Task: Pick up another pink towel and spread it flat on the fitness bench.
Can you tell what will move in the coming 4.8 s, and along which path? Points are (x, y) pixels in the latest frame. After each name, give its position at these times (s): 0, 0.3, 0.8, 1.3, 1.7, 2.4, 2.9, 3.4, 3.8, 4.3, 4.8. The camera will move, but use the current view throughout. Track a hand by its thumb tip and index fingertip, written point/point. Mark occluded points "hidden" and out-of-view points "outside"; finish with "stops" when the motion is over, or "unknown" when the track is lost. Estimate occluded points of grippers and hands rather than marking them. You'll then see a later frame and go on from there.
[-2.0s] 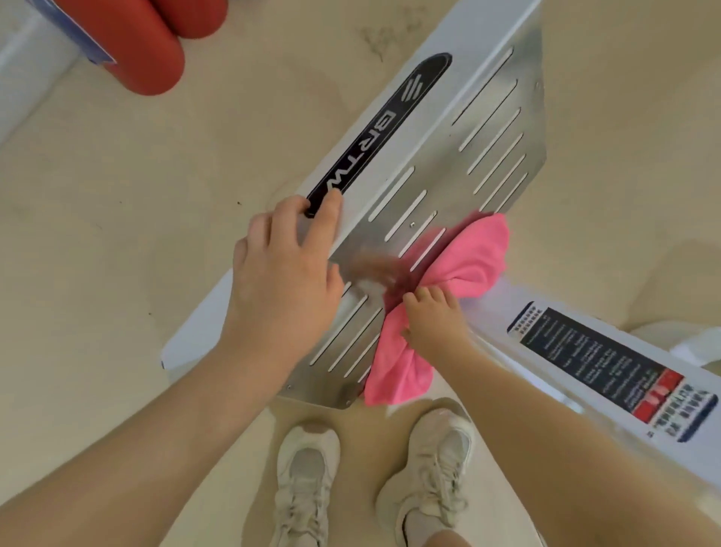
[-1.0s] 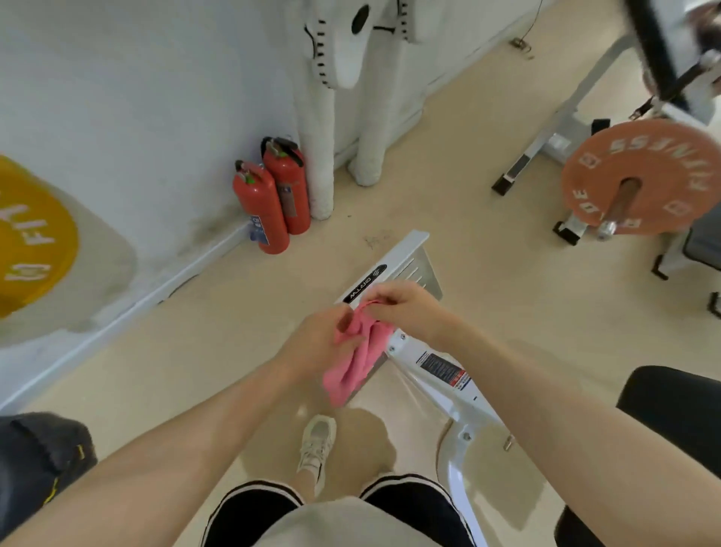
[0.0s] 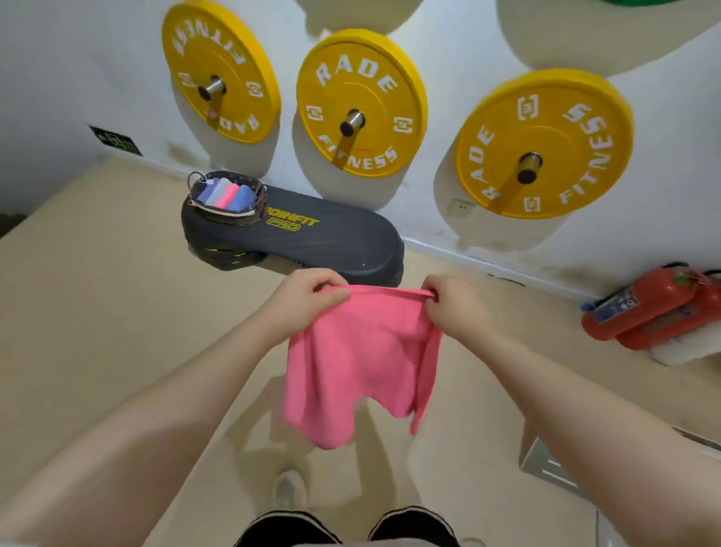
pink towel: (360, 355) (272, 284) (265, 209) (296, 202) (310, 232) (319, 236) (307, 235) (307, 235) (297, 229) (303, 229) (303, 229)
left hand: (348, 296)/(351, 298) (238, 258)/(234, 251) (232, 172)/(221, 173) (248, 190)/(251, 193) (279, 194)/(281, 197) (293, 210)/(296, 205) (270, 231)/(263, 232) (271, 230)/(265, 232) (262, 227)/(258, 226) (267, 226)/(267, 226) (338, 247)/(335, 245)
right hand: (435, 299)/(425, 299) (339, 245)/(333, 241) (338, 180)/(335, 181) (347, 203)/(346, 203) (363, 216)/(365, 219) (335, 210)/(340, 214) (288, 200)/(290, 200) (300, 199)/(300, 200) (285, 197)/(282, 196) (295, 207)/(294, 202) (371, 241)/(373, 238)

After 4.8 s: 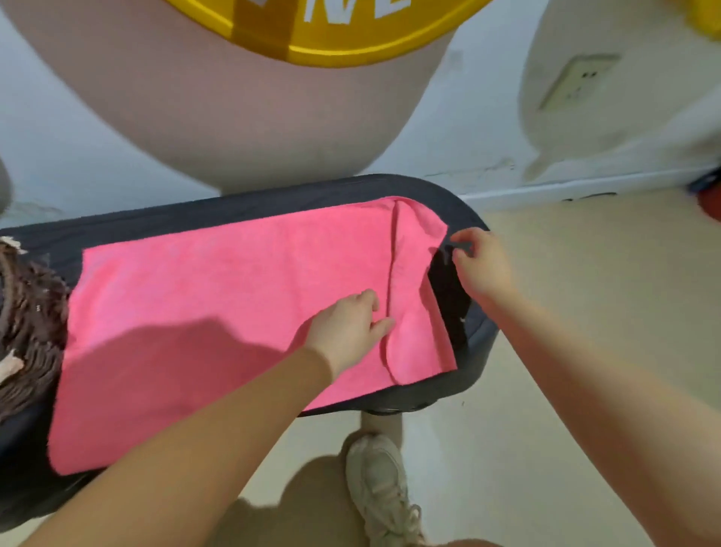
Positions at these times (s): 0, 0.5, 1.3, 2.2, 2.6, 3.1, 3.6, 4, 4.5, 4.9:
pink towel: (254, 321) (278, 313) (328, 282) (336, 269) (336, 269) (336, 269) (336, 269) (351, 271) (267, 306) (181, 348)
left hand: (392, 315)/(373, 310) (397, 305)/(390, 309) (500, 320)/(501, 295) (420, 265)/(386, 208) (421, 272)/(383, 206) (426, 268)/(393, 219) (498, 289)/(517, 277) (496, 285)/(463, 294) (385, 297)/(362, 309) (190, 326)/(162, 312)
right hand: (461, 252)/(451, 238) (426, 247)/(417, 242) (481, 214)/(467, 202) (421, 206)/(417, 188) (431, 215)/(437, 186) (504, 256)/(498, 247) (472, 216)/(475, 218) (460, 212)/(462, 218) (380, 187)/(364, 189) (200, 200)/(181, 203)

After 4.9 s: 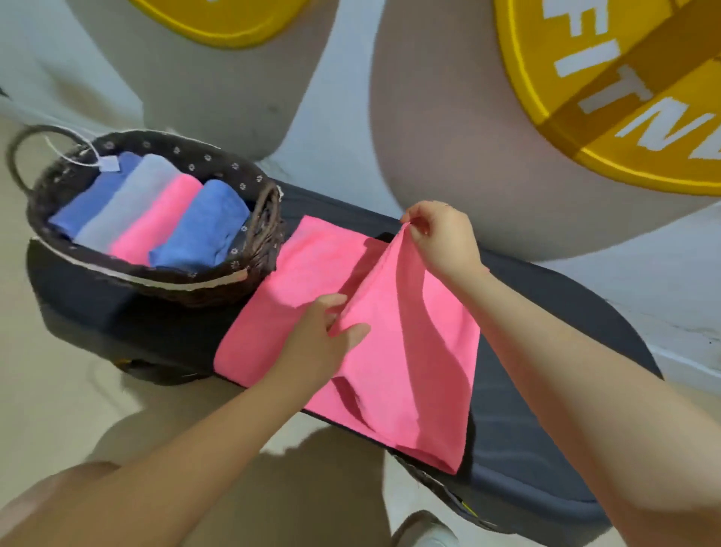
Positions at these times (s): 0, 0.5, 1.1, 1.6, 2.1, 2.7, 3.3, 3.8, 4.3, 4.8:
pink towel: (366, 338) (338, 335) (316, 340) (320, 324) (345, 331) (403, 348) (446, 316) stops
left hand: (366, 321)/(353, 298) (254, 323)/(241, 347) (214, 323)/(206, 338) (279, 316)/(279, 316) (345, 236)/(361, 228) (387, 260)/(384, 249) (400, 203)/(400, 202) (368, 281)/(358, 287) (351, 324)/(346, 316) (368, 343)/(335, 326)
right hand: (421, 226)/(402, 221) (316, 217)/(312, 218) (304, 210)/(310, 212) (362, 228)/(373, 219) (442, 271)/(442, 274) (544, 309)/(533, 301) (553, 249)/(551, 248) (535, 317)/(538, 314) (535, 392)/(538, 392) (537, 406)/(548, 408)

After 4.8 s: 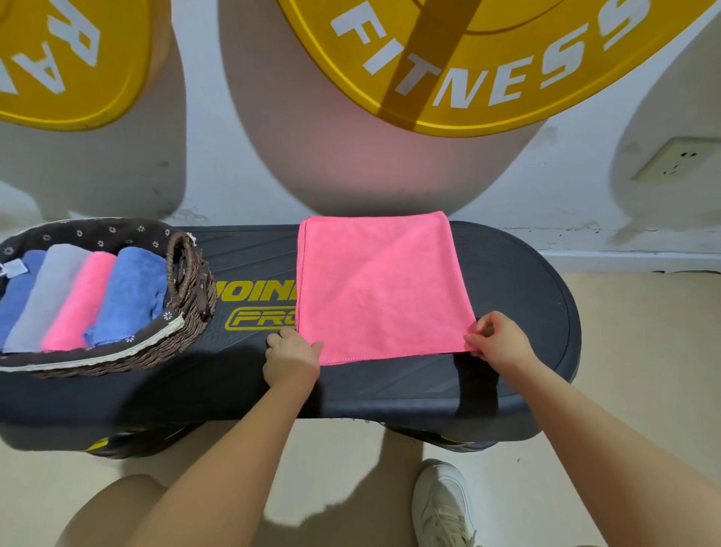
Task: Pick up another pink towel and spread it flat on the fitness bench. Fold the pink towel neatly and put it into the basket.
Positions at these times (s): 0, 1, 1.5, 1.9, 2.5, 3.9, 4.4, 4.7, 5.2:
pink towel: (381, 289) (377, 309) (380, 288) (382, 285) (386, 278) (380, 278) (399, 276) (373, 268) (363, 275)
left hand: (318, 338)/(287, 335) (300, 388)/(299, 361) (309, 267)/(313, 271) (315, 234)/(313, 241) (322, 232)/(310, 210) (393, 278)/(393, 242) (433, 287)/(434, 254) (370, 239)/(378, 230) (331, 263)/(318, 234)
right hand: (469, 335)/(475, 334) (475, 351)/(472, 357) (462, 267)/(462, 270) (451, 246)/(456, 251) (456, 236)/(465, 231) (447, 269)/(454, 278) (463, 251)/(455, 237) (375, 241)/(379, 234) (384, 265)/(379, 241)

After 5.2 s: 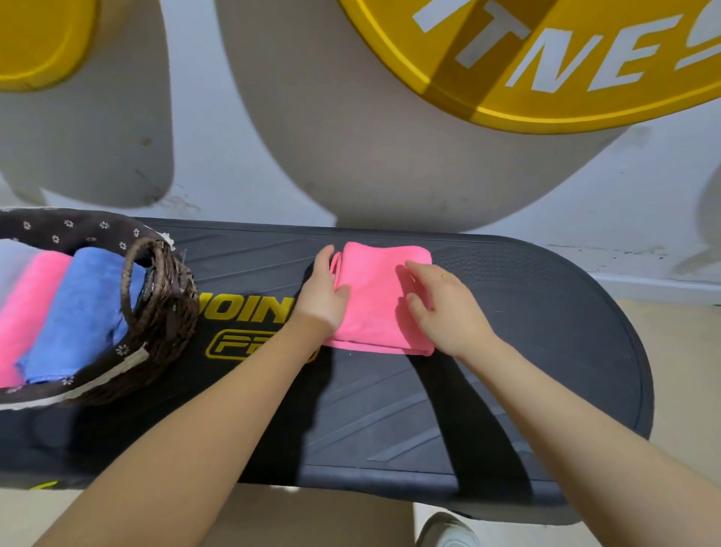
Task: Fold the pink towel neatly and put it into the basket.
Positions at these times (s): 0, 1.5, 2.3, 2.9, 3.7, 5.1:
pink towel: (380, 299) (378, 300) (344, 288) (337, 297) (339, 323) (104, 303)
left hand: (341, 282)/(328, 244) (385, 311)/(381, 277) (336, 270)/(340, 262) (339, 293)/(326, 247) (330, 332)/(309, 237) (86, 336)/(73, 266)
right hand: (410, 294)/(404, 261) (409, 316)/(417, 306) (333, 316)/(330, 277) (336, 280)/(357, 250) (327, 329)/(337, 311) (116, 286)/(102, 277)

